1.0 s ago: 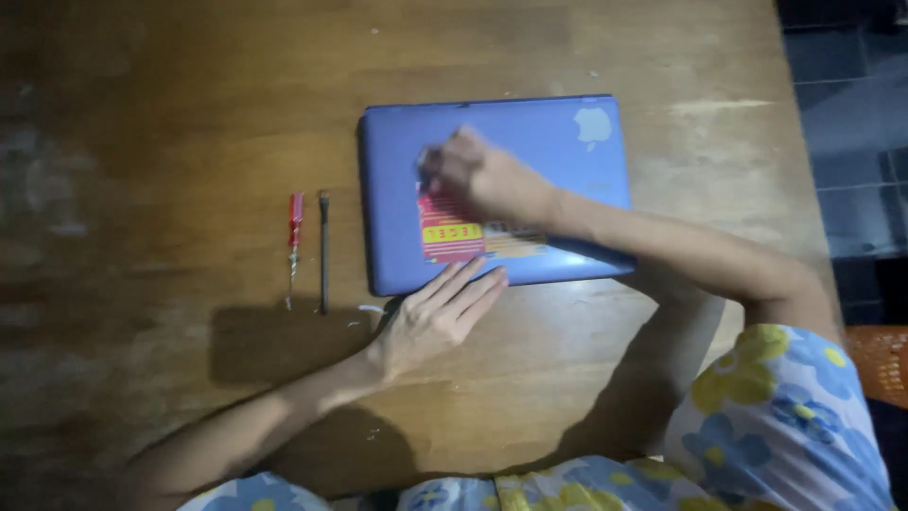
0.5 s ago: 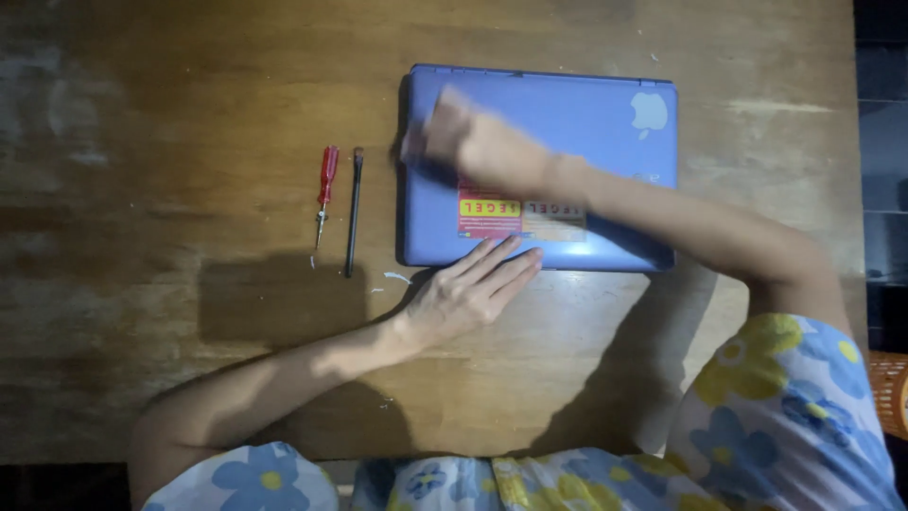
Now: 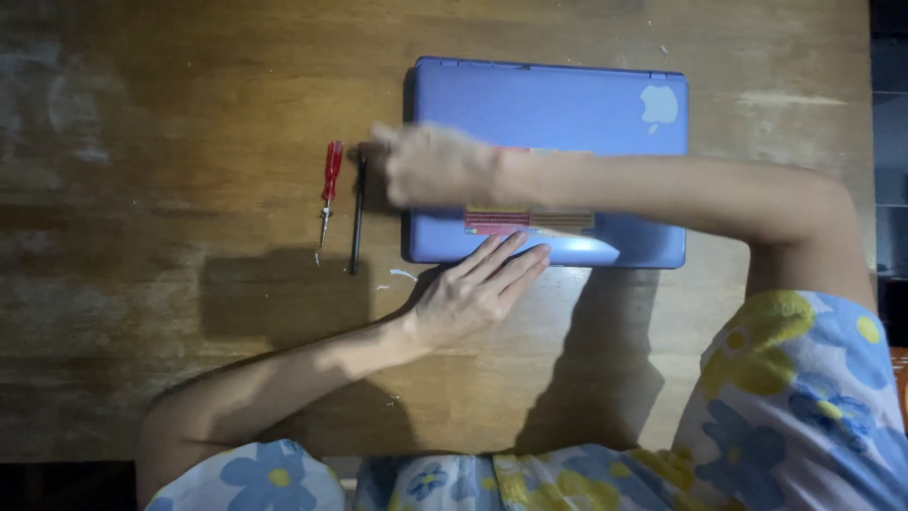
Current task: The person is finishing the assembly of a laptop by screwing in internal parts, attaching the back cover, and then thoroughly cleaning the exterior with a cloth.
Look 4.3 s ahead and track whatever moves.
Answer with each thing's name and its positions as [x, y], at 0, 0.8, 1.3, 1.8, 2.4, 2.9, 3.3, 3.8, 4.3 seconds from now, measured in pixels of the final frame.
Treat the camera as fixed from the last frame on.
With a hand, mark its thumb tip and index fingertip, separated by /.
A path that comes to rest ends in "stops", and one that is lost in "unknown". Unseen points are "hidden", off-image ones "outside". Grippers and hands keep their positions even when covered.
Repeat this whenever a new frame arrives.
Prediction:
small crumpled white cleaning cloth: [372, 153] [494, 95] [568, 59] [562, 63] [487, 60] [609, 65] [698, 111] [698, 78] [694, 147]
left hand: [510, 269]/[546, 257] [508, 270]/[548, 257] [512, 267]/[548, 257] [514, 266]/[550, 257] [523, 267]/[553, 257] [526, 269]/[552, 255] [530, 264]/[548, 256] [525, 95]/[526, 57] [509, 86]/[528, 56]
right hand: [421, 174]/[436, 195] [472, 62]/[471, 67] [616, 73]/[558, 63] [596, 75]/[549, 63] [519, 64]/[488, 68] [635, 76]/[599, 66] [710, 136]/[683, 120] [694, 87]/[688, 70] [686, 153]/[684, 133]

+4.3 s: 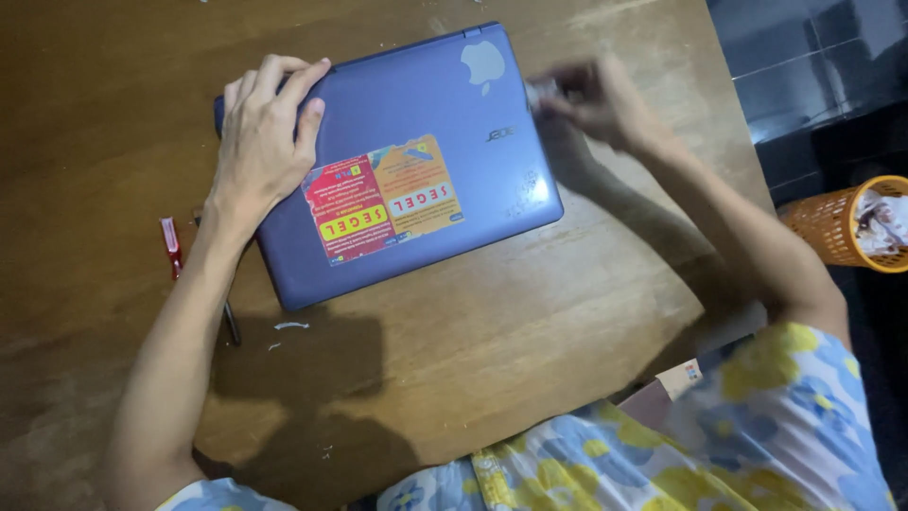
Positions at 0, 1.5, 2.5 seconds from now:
small crumpled white cleaning cloth: [539, 94] [276, 314] [415, 84]
left hand: [317, 101]/[325, 63] [321, 106]/[319, 72] [242, 93]/[241, 71]
right hand: [533, 103]/[526, 83] [315, 329]/[304, 323] [395, 115]/[387, 116]

